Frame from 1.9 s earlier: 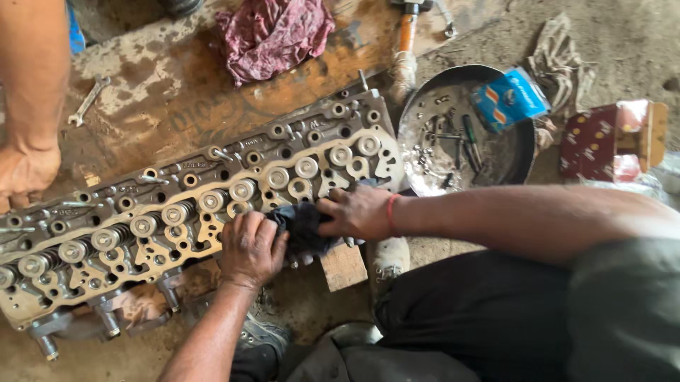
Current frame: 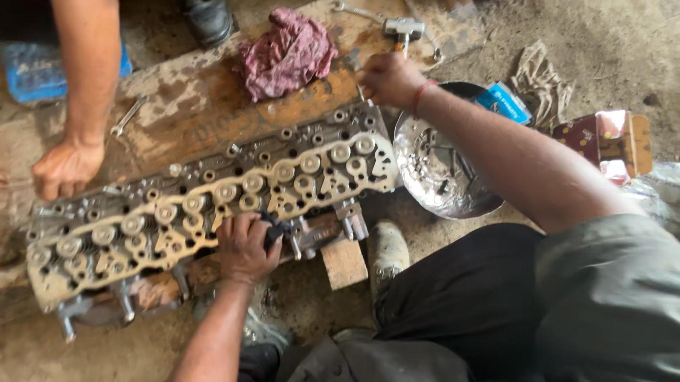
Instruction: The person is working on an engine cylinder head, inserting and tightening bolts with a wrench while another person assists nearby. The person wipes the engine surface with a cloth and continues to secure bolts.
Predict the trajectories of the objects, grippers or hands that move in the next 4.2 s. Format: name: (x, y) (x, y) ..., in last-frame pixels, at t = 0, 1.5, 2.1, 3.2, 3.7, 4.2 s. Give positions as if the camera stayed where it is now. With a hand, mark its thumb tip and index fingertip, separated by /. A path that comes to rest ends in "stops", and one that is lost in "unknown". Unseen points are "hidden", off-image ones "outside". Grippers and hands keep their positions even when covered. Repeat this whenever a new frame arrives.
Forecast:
right hand: (360, 99)/(378, 99) (373, 96)/(374, 90) (339, 127)/(335, 99) (338, 130)/(334, 97) unknown

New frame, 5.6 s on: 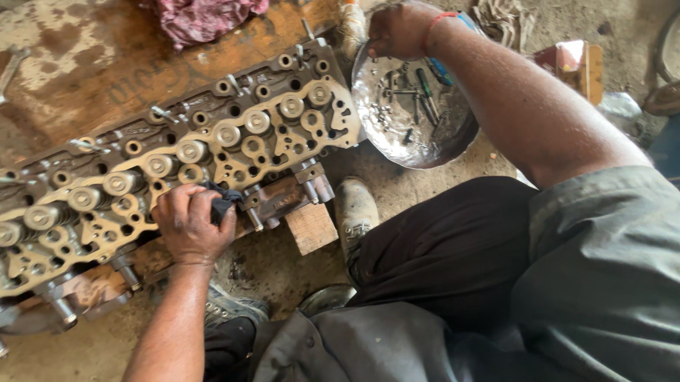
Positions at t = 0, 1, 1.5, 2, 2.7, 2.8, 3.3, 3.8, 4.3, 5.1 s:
dark cloth rag: (224, 203) (235, 198) stops
right hand: (365, 55)/(371, 38) (350, 67)/(355, 45) (346, 69)/(354, 44) (344, 69)/(350, 43) (342, 70)/(347, 44) (342, 69)/(347, 44) (343, 70)/(348, 47) (343, 72)/(348, 48) (339, 73)/(343, 48) (344, 73)/(348, 51)

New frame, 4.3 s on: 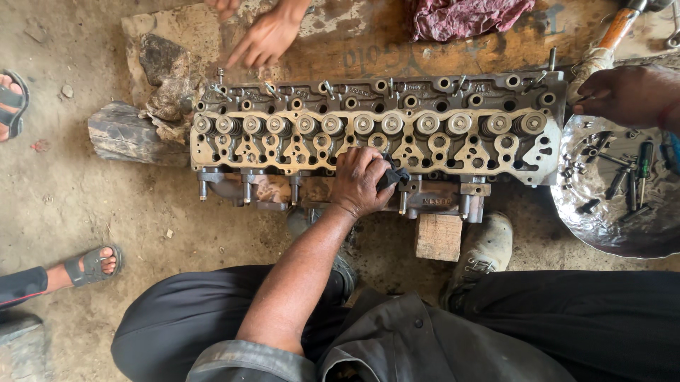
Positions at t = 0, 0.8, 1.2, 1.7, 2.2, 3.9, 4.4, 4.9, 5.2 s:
dark cloth rag: (394, 176) (394, 175) (393, 170) (397, 133) (378, 161) (394, 165) stops
left hand: (393, 187)/(386, 169) (392, 185)/(387, 167) (394, 180)/(387, 164) (408, 134)/(403, 118) (273, 158)/(245, 87) unknown
right hand: (552, 110)/(567, 88) (558, 112)/(572, 93) (561, 114)/(574, 98) (474, 138)/(474, 92) (406, 186)/(396, 148) (650, 157)/(674, 134) (551, 209)/(536, 187) (562, 198)/(556, 191) (561, 173)/(546, 143)

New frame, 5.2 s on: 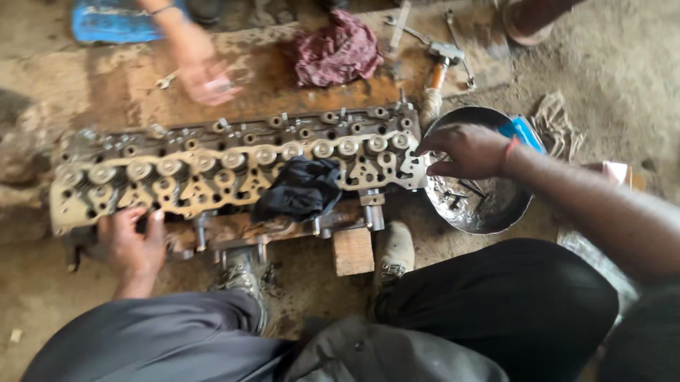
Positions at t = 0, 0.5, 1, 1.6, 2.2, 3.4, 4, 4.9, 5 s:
dark cloth rag: (300, 190) (291, 187) (227, 213) (229, 207) stops
right hand: (429, 176)/(414, 156) (292, 206)/(295, 190) (244, 235)/(235, 219) (263, 193)/(268, 182) (276, 194)/(284, 187) stops

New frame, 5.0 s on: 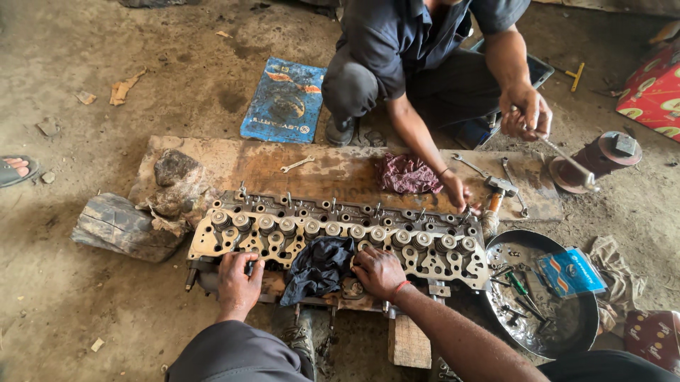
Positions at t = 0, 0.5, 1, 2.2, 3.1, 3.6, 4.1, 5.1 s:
right hand: (355, 269)/(358, 261) (355, 270)/(359, 262) (355, 270)/(359, 263) (355, 270)/(358, 263) (355, 270)/(359, 262) (354, 270)/(357, 264) (355, 271)/(359, 265) (500, 156)/(404, 111)

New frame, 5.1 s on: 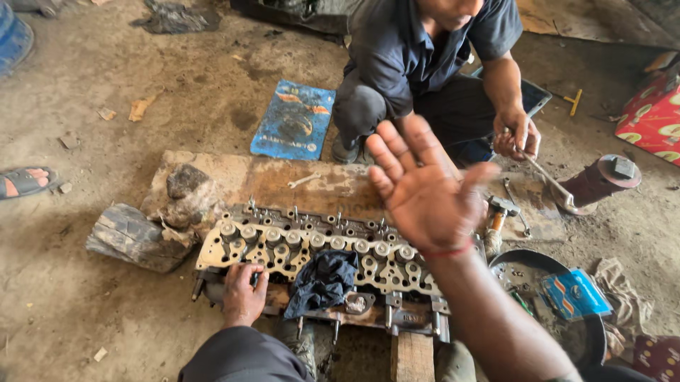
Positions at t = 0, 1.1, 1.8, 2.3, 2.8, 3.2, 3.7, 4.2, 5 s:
right hand: (497, 173)/(408, 130) (349, 292)/(359, 291) (349, 294)/(357, 289) stops

